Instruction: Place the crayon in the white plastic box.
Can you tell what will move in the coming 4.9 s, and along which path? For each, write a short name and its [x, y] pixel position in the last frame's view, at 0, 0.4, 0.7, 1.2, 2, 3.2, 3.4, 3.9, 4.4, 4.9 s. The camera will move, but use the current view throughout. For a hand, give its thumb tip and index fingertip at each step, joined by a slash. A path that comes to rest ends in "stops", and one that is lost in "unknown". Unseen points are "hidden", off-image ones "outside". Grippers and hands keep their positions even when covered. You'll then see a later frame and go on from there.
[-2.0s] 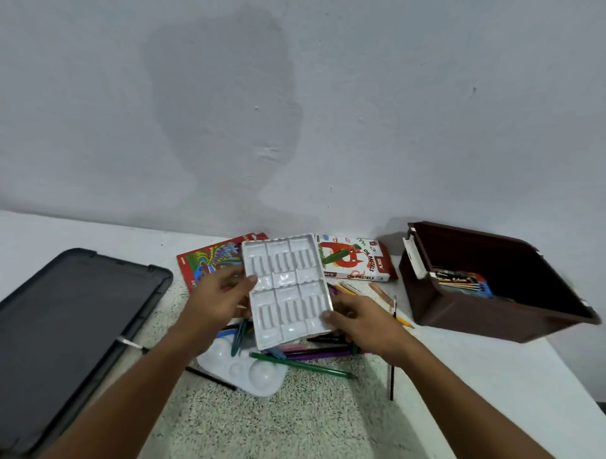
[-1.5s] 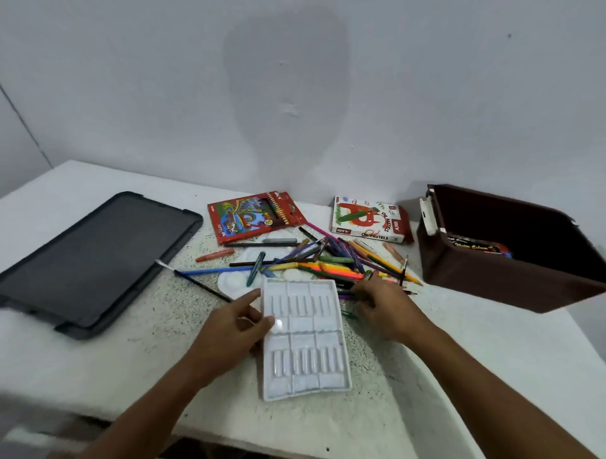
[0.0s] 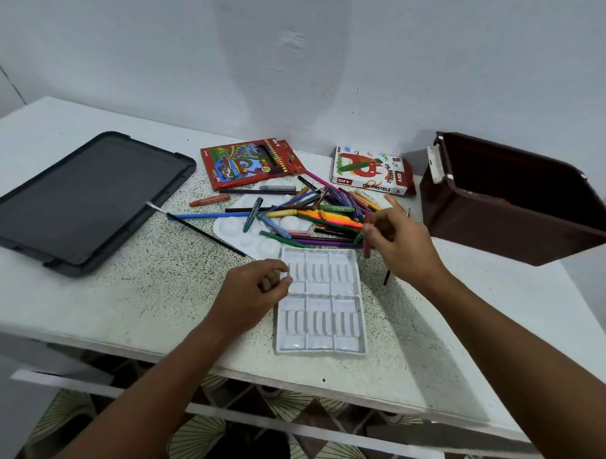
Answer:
red crayon: [366, 238] [353, 275] stops
dark green crayon: [359, 237] [359, 237] [359, 237] [362, 234] [354, 245] [343, 274] stops
peach crayon: [393, 202] [393, 202] [393, 202] [393, 202] [393, 202] [393, 202] [393, 202] [389, 198] [373, 201] [339, 274]
right hand: [365, 225]/[366, 224] [347, 257]/[349, 247] [347, 272]/[349, 250] [371, 238]/[358, 221] [350, 233]/[353, 221] [362, 231]/[370, 218] [392, 209]/[394, 197] [391, 198]/[400, 203] [386, 202]/[379, 194] [359, 274]/[334, 267]

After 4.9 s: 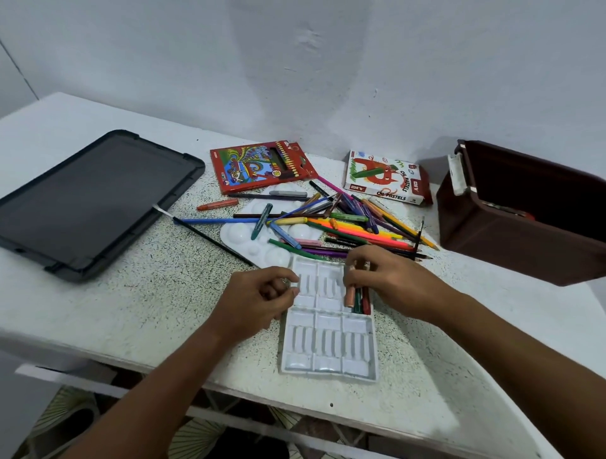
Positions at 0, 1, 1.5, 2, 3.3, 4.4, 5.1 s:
white crayon: hidden hidden [379, 203] [378, 204] [339, 291] [337, 295] [337, 295]
light green crayon: [348, 218] [348, 218] [348, 218] [348, 218] [348, 218] [341, 216] [336, 271]
right hand: [371, 290]/[346, 281] [352, 302]/[346, 293] [387, 204]/[386, 195] [385, 203]/[381, 202] [341, 302]/[337, 292] [351, 215]/[344, 203] [346, 268]/[331, 260]

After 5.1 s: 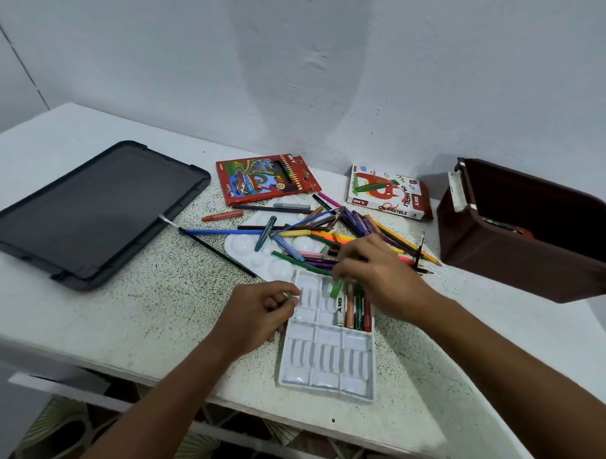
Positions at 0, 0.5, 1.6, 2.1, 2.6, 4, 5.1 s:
light green crayon: [338, 285] [333, 306] [331, 305] [332, 305] [331, 310] [333, 309] [341, 280]
right hand: [348, 281]/[334, 274] [344, 298]/[327, 297] [331, 322]/[329, 301] [373, 238]/[371, 227] [333, 323]/[318, 287] [343, 299]/[342, 287] [344, 270]/[338, 265]

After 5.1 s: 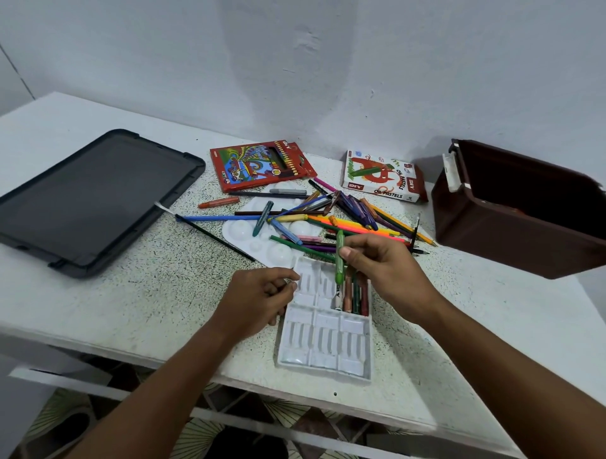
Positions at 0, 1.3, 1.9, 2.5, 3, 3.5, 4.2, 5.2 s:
light green crayon: [340, 257] [333, 282] [330, 287] stops
dark violet crayon: [367, 215] [367, 215] [367, 215] [367, 211] [329, 281] [322, 283] stops
orange crayon: [370, 210] [370, 210] [370, 210] [370, 210] [370, 210] [370, 210] [370, 210] [321, 275]
right hand: [342, 250]/[337, 246] [320, 299]/[325, 269] [331, 265]/[329, 256] [374, 218]/[377, 210] [352, 275]/[326, 271] [327, 287]/[319, 274] [346, 236]/[338, 225] [335, 272]/[320, 269]

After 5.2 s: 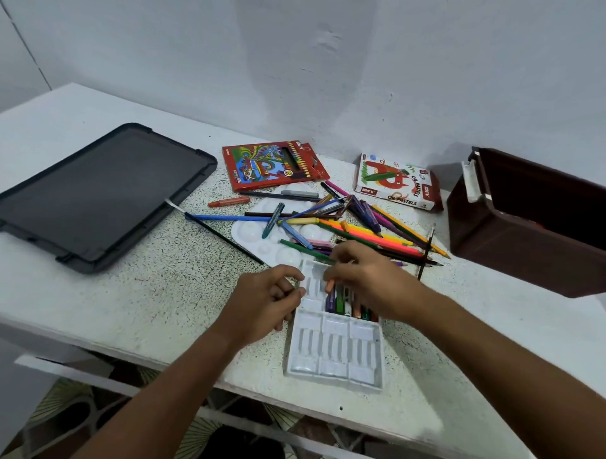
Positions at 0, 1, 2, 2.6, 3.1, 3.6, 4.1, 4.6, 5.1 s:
orange crayon: [330, 282] [323, 293] [323, 292] [324, 294] stops
purple crayon: [369, 213] [369, 213] [369, 213] [369, 213] [369, 213] [369, 214] [316, 291] stops
right hand: [345, 280]/[330, 275] [334, 265]/[329, 253] [334, 269]/[318, 269] [324, 273]/[315, 268] [340, 240]/[333, 232] [378, 221]/[382, 220] [335, 276]/[313, 278] [321, 291]/[315, 280] [314, 293]/[311, 283]

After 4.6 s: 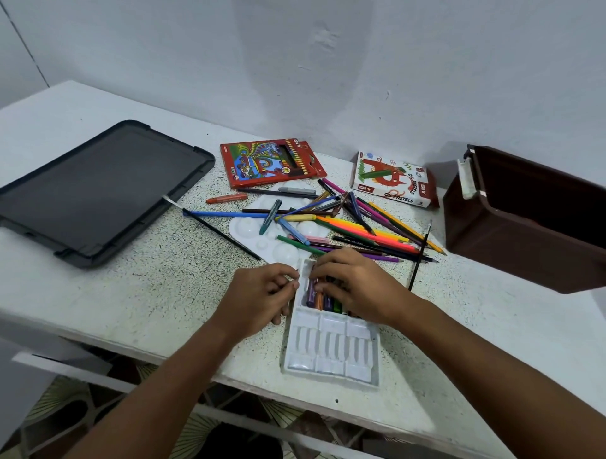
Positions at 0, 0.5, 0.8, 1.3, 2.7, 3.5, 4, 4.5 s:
white plastic crayon tray: [334, 317] [334, 317] [334, 317] [335, 318] [334, 321] [337, 319] [371, 264] [370, 268]
dark blue crayon: [354, 204] [354, 204] [354, 204] [353, 202] [304, 285] [344, 235] stops
left hand: [293, 283]/[298, 280] [292, 283]/[297, 279] [292, 283]/[297, 279] [293, 282]/[297, 279] [281, 274]/[286, 276] [302, 277]/[299, 293] [330, 242]/[340, 226] [269, 238]/[293, 233]
right hand: [317, 286]/[311, 276] [311, 288]/[308, 279] [311, 269]/[312, 268] [358, 208]/[364, 209] [319, 291]/[301, 284] [365, 285]/[366, 285] [395, 247]/[408, 228] [405, 263]/[408, 247]

